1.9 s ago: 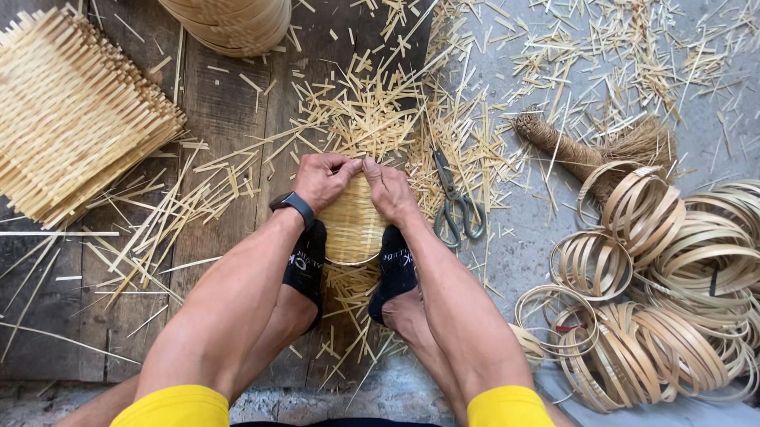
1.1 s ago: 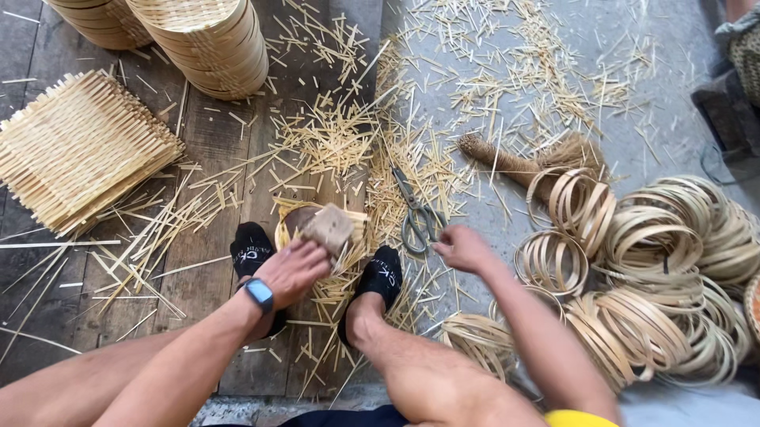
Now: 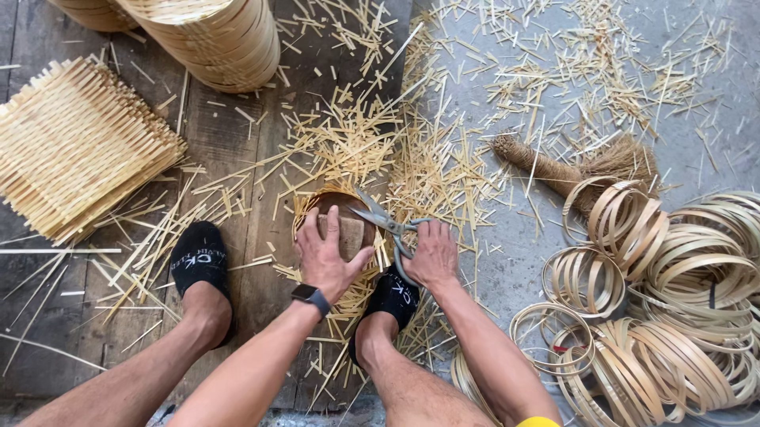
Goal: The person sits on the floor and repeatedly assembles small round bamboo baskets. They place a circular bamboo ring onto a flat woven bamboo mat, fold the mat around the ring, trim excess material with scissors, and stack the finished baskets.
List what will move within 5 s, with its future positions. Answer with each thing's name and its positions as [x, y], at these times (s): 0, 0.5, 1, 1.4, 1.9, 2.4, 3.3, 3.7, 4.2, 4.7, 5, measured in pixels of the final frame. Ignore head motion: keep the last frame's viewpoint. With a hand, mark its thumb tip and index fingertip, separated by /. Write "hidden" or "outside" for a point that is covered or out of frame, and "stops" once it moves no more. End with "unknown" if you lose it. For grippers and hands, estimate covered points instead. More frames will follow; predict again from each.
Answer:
small round woven bamboo basket: [336, 225] [341, 230] [333, 234] [337, 232] [336, 233] [326, 235] [327, 239] [328, 236] stops
left hand: [368, 255]/[332, 205] [354, 267]/[355, 214] [341, 269]/[355, 220] [353, 257]/[327, 204] [343, 267]/[347, 207] [339, 268]/[348, 215] [339, 273]/[336, 210] [348, 261]/[318, 206] [345, 266]/[332, 208] [349, 266]/[330, 210] [354, 266]/[326, 211]
right hand: [404, 249]/[424, 235] [419, 232]/[428, 227] [414, 226]/[423, 223] [405, 238]/[423, 227] [411, 232]/[424, 224] [412, 228]/[420, 221] [407, 228]/[416, 221] [400, 231]/[415, 218] [405, 233]/[418, 226] [409, 244]/[426, 226] [416, 246]/[427, 248]

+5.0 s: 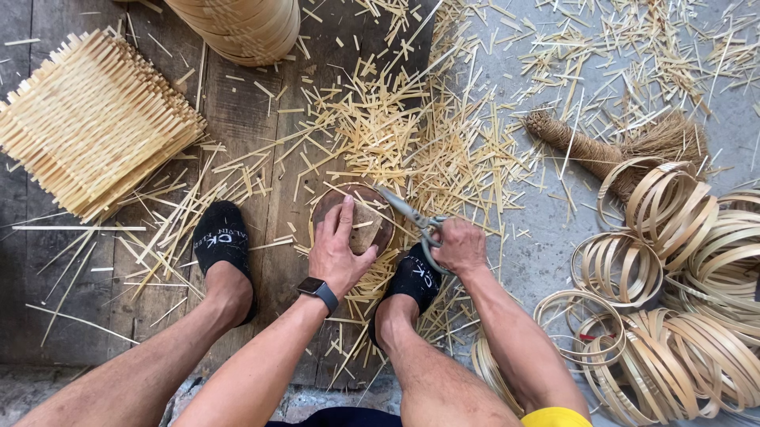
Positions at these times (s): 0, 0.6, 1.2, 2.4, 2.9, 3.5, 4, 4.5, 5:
small round woven bamboo basket: [353, 221] [363, 233] [358, 228] [346, 222] [338, 211] [327, 192] outside outside outside
round wooden mold with block handle: [357, 223] [364, 239] [359, 233] [358, 230] [397, 230] [406, 246] [401, 247] [400, 246] [359, 201]
large metal scissors: [422, 222] [466, 190] stops
left hand: [373, 251]/[346, 194] [366, 193]/[358, 191] [321, 195]/[314, 194] [327, 231]/[328, 218] [304, 189]/[316, 203] [342, 236]/[352, 219] outside outside [322, 172]/[314, 163]
right hand: [437, 232]/[448, 235] [403, 228]/[408, 219] [397, 232]/[405, 228] [392, 236]/[394, 224] [409, 244]/[395, 231] [422, 263]/[409, 248] [421, 262]/[400, 260] [420, 261]/[398, 258] [388, 224]/[357, 213]

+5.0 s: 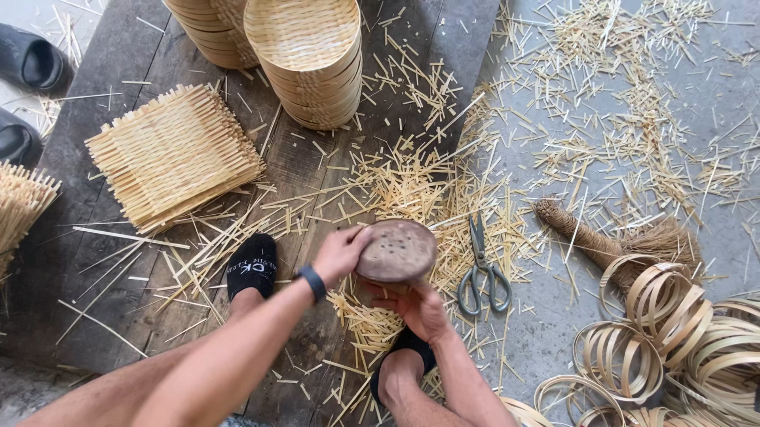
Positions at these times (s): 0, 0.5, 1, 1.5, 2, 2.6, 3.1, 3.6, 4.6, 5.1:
round wooden mold with block handle: [395, 253] [374, 256] [375, 251] hidden hidden hidden hidden hidden hidden hidden
square woven bamboo mat: [173, 154] [173, 154] [157, 135] [367, 250] [382, 245] [383, 236] stops
single thin bamboo ring: hidden hidden hidden hidden hidden hidden hidden hidden [456, 314] [426, 343]
small bundle of bamboo rings: [617, 362] [617, 362] [617, 362] [617, 362] [617, 362] [652, 347] [582, 308] [570, 301] [557, 306] [557, 306]
left hand: [368, 223]/[361, 215] [240, 188]/[228, 160] [187, 148]/[178, 155] [359, 305]/[369, 281] [347, 240]/[339, 231] [292, 209]/[272, 197] [283, 209]/[268, 196] [288, 208]/[272, 193] [432, 232]/[448, 234] [426, 229]/[449, 278]
right hand: [421, 274]/[392, 263] [406, 284]/[399, 286] [417, 284]/[407, 281] [410, 268]/[412, 260] [428, 269]/[434, 262] [588, 336]/[660, 343] [550, 333]/[551, 310] [519, 327]/[536, 329] [537, 355]/[517, 331] [432, 310]/[425, 291]

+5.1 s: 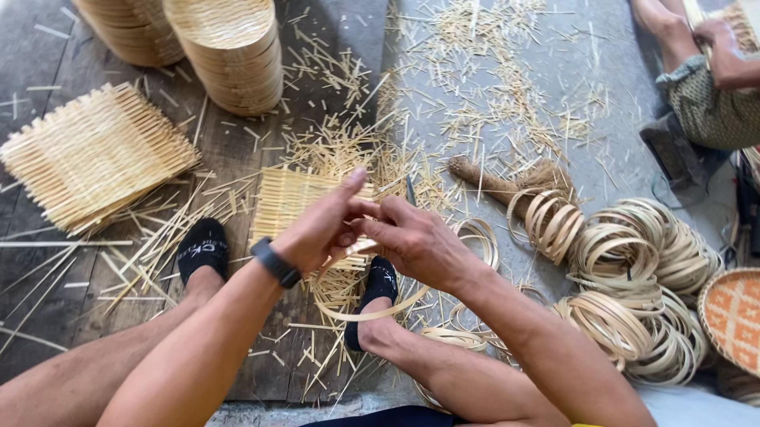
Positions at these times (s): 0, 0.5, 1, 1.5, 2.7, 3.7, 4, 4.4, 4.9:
square woven bamboo mat: [309, 213] [309, 213] [309, 213] [309, 213] [309, 213] [316, 219] [328, 211] [326, 207] [318, 222]
single thin bamboo ring: [370, 275] [379, 291] [369, 265] [345, 234] [316, 222] [316, 226] [328, 223] [325, 221] [319, 227]
left hand: [353, 176]/[381, 221] [340, 183]/[369, 236] [325, 179]/[345, 218] [312, 177]/[310, 193] [279, 217]/[275, 210] [281, 223]/[275, 217] [309, 198]/[309, 190] [314, 189]/[317, 186] [311, 183]/[312, 190]
right hand: [370, 245]/[362, 228] [357, 237]/[353, 221] [361, 204]/[368, 197] [402, 184]/[400, 214] [353, 219]/[358, 212] [356, 223]/[359, 217] [317, 267]/[314, 208] [302, 264]/[304, 217] [329, 183]/[333, 211]

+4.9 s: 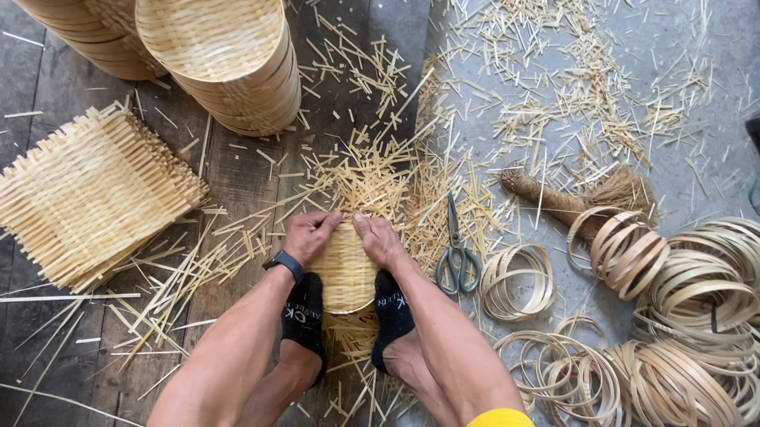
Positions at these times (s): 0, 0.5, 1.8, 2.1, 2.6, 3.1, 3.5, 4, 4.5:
round wooden mold with block handle: hidden [355, 242] [363, 273] [365, 272] [373, 276] [373, 278] [373, 280] [372, 280] [366, 279]
large metal scissors: [455, 247] [455, 247] [407, 264] [418, 263] [414, 256] [412, 254] [412, 253] [413, 252] [417, 257]
square woven bamboo mat: [347, 266] [387, 290] [376, 282] [378, 281] [388, 279] stops
left hand: [338, 218]/[339, 221] [363, 270]/[360, 257] [390, 292]/[351, 245] [390, 293]/[362, 244] [382, 303]/[387, 253] [374, 308]/[380, 253] [364, 306]/[390, 260] [381, 308]/[369, 248] [369, 309]/[369, 247]
right hand: [357, 215]/[362, 243] [504, 267]/[515, 272] [419, 282]/[437, 276] [432, 272]/[445, 268] [431, 268]/[445, 262] [435, 264]/[444, 258] [434, 266]/[444, 258] [435, 259]/[445, 253] [436, 259]/[447, 257]

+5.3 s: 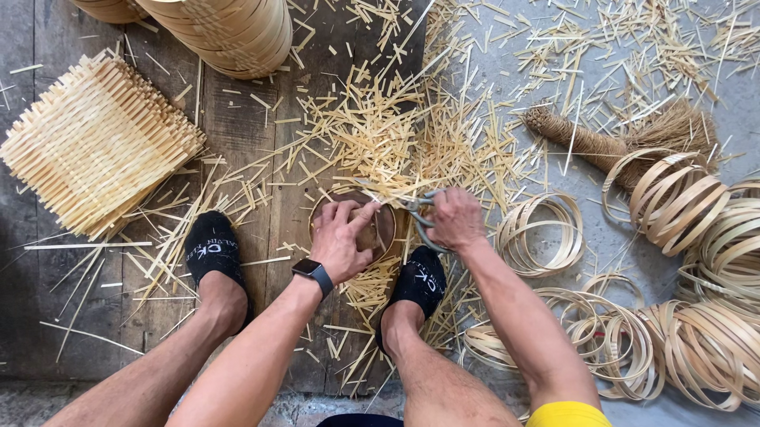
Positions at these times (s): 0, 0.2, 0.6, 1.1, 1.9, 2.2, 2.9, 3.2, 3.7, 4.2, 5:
round wooden mold with block handle: [355, 229] [357, 230] [360, 231] [370, 235] [367, 237] [364, 238] [363, 234] [362, 236] [358, 236] [359, 228] [364, 234]
large metal scissors: [411, 205] [420, 206] [440, 199] [487, 182] stops
square woven bamboo mat: [353, 227] [354, 229] [358, 229] [370, 233] [367, 234] [364, 237] [362, 233] [362, 236] [358, 235] [359, 224] [363, 231]
left hand: [366, 255]/[378, 204] [368, 262]/[385, 217] [361, 270]/[392, 231] [353, 184]/[349, 193] [337, 236]/[326, 230] [336, 243]/[329, 239] [341, 259]/[340, 252] [342, 260]/[341, 254] [344, 261]/[333, 249] [350, 275]/[336, 211] [325, 217]/[320, 205]
right hand: [434, 211]/[445, 205] [439, 213]/[454, 205] [455, 209]/[469, 211] [425, 227]/[430, 218] [403, 237]/[406, 236] [401, 239]/[403, 237] [397, 246]/[402, 244] [395, 251]/[399, 250] [388, 249]/[404, 235] [370, 271]/[384, 223] [381, 252]/[403, 219]

